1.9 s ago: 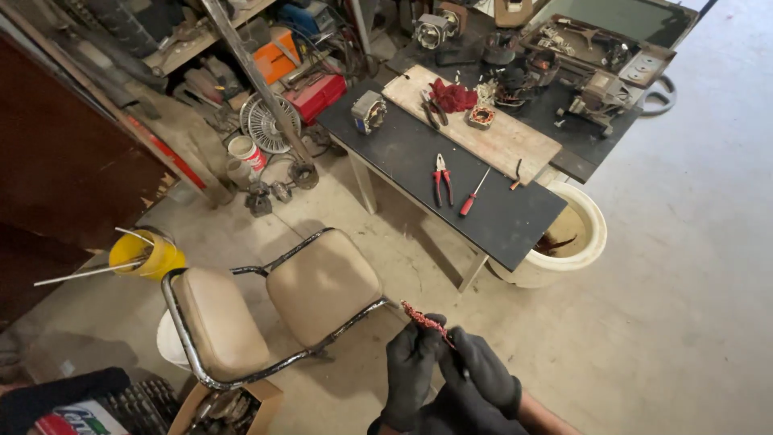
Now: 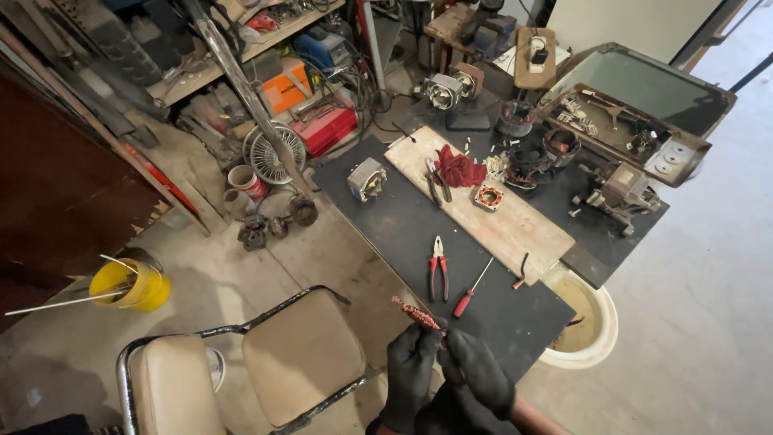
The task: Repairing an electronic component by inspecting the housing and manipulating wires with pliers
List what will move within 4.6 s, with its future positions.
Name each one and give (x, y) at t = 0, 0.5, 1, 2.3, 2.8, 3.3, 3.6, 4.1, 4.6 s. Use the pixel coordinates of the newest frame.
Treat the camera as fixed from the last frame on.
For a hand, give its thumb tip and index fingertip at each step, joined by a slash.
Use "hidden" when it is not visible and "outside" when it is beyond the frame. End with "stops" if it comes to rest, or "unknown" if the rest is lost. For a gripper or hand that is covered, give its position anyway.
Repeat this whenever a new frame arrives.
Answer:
coiled copper wire bundle: (419, 317) (425, 292) (424, 284) (396, 293) (383, 297) (372, 299) (380, 298) (412, 268) (447, 240)
left hand: (438, 330)/(444, 323) (442, 307)/(449, 299) (442, 293)/(448, 288) (405, 305)/(411, 307) (387, 300)/(396, 292) (378, 304)/(387, 298) (384, 306)/(392, 298) (415, 271)/(422, 269) (447, 242)/(455, 238)
right hand: (451, 337)/(456, 356) (448, 300)/(466, 335) (452, 295)/(465, 313) (419, 298)/(429, 332) (408, 307)/(418, 328) (389, 311)/(395, 337) (399, 319)/(401, 344) (431, 283)/(420, 287) (466, 251)/(482, 279)

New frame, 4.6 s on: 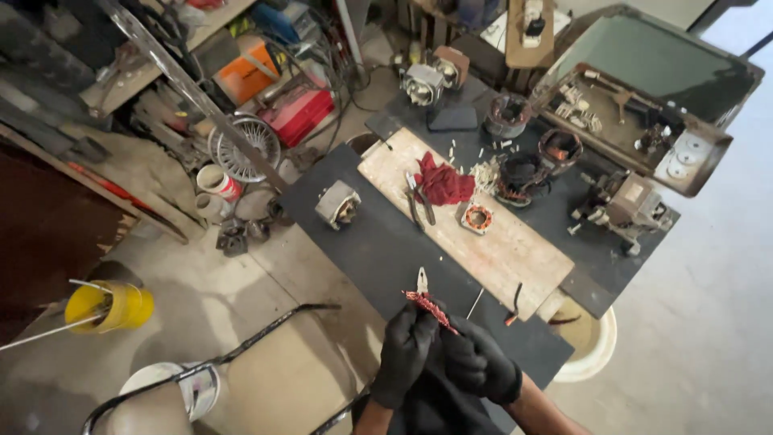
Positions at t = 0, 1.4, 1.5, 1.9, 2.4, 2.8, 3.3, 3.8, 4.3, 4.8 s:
coiled copper wire bundle: (430, 308) (394, 186) (377, 173) (342, 130) (327, 119) (326, 113) (335, 126) (331, 130) (335, 146) (341, 144)
left hand: (430, 315)/(439, 307) (398, 240)/(405, 239) (392, 236)/(396, 236) (383, 223)/(388, 223) (378, 227)/(382, 230) (374, 225)/(385, 223) (371, 221)/(386, 222) (369, 224)/(375, 216) stops
right hand: (453, 319)/(472, 354) (415, 263)/(422, 276) (406, 262)/(401, 250) (389, 237)/(374, 256) (387, 243)/(371, 263) (380, 231)/(365, 231) (379, 242)/(369, 262) (377, 234)/(355, 246) (375, 233)/(362, 249) (379, 230)/(364, 246)

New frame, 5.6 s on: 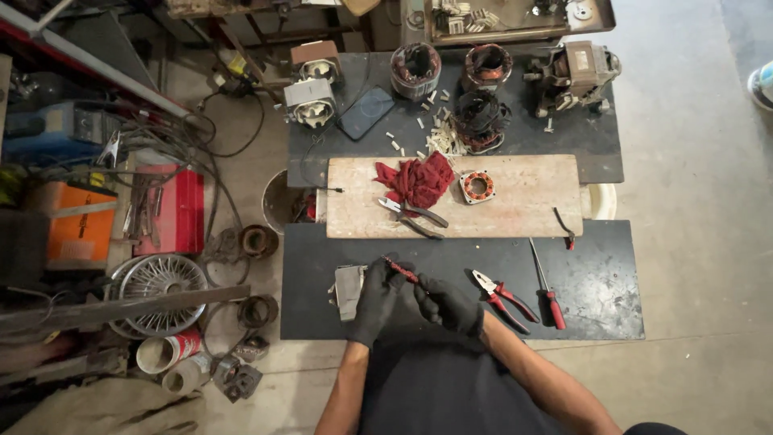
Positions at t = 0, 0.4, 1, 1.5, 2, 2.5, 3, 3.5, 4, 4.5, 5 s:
coiled copper wire bundle: (403, 272) (398, 263) (381, 268) (454, 253) (471, 262) stops
left hand: (406, 272)/(402, 262) (398, 270)/(396, 269) (324, 291)/(315, 291) (324, 297)/(326, 290) (325, 285)/(329, 278) (328, 289)/(326, 284) (345, 303)/(344, 303) (337, 299)/(341, 291) (332, 294)/(330, 287) (341, 297)/(343, 292) (327, 292)/(327, 285)
right hand: (419, 278)/(417, 297) (398, 269)/(398, 258) (380, 275)/(385, 266) (458, 256)/(461, 239) (409, 276)/(408, 259) (371, 284)/(367, 272) (384, 282)/(384, 274) (378, 278)/(380, 277) (362, 279)/(362, 273) (378, 279)/(382, 280) (366, 274)/(366, 273)

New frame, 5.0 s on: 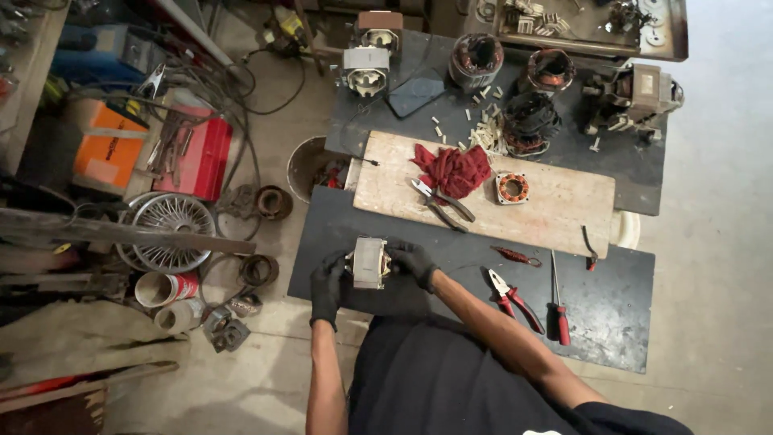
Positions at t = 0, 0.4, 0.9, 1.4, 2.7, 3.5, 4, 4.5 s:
coiled copper wire bundle: (515, 255) (515, 255) (537, 244) (639, 312) hidden hidden hidden hidden
left hand: (346, 259)/(347, 252) (347, 265)/(352, 264) (332, 268)/(326, 265) (464, 302)/(460, 282) outside outside outside outside
right hand: (386, 252)/(385, 250) (413, 254)/(417, 245) (521, 262)/(520, 239) (538, 284)/(536, 273) outside outside outside outside

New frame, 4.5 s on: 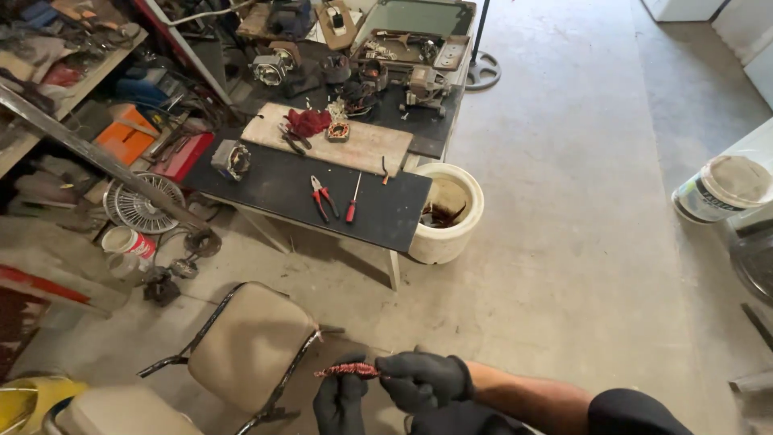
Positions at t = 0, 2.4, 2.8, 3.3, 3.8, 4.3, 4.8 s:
coiled copper wire bundle: (350, 370) (288, 237) (287, 236) (278, 229) (273, 235) (274, 235) (267, 235)
left hand: (350, 369)/(360, 357) (284, 239)/(297, 235) (278, 240)/(293, 235) (271, 232)/(278, 221) (268, 234)/(277, 230) (259, 232)/(271, 228) (258, 234)/(269, 231)
right hand: (380, 358)/(404, 388) (303, 235)/(324, 252) (296, 223)/(312, 253) (298, 237)/(298, 247) (299, 244)/(298, 248) (306, 252)/(296, 237) (288, 239)/(290, 248)

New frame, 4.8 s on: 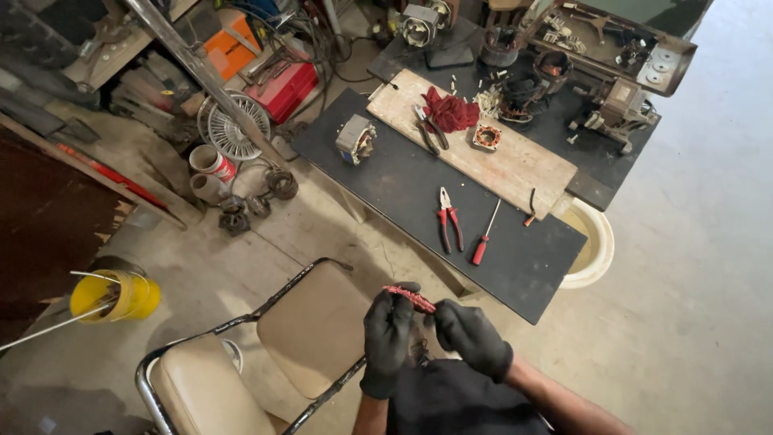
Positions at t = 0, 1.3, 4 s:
coiled copper wire bundle: (412, 298) (459, 223) (404, 125)
left hand: (405, 299)/(414, 290) (454, 223)/(463, 217) (400, 117)/(407, 126)
right hand: (438, 314)/(434, 322) (479, 232)/(505, 255) (419, 134)/(420, 153)

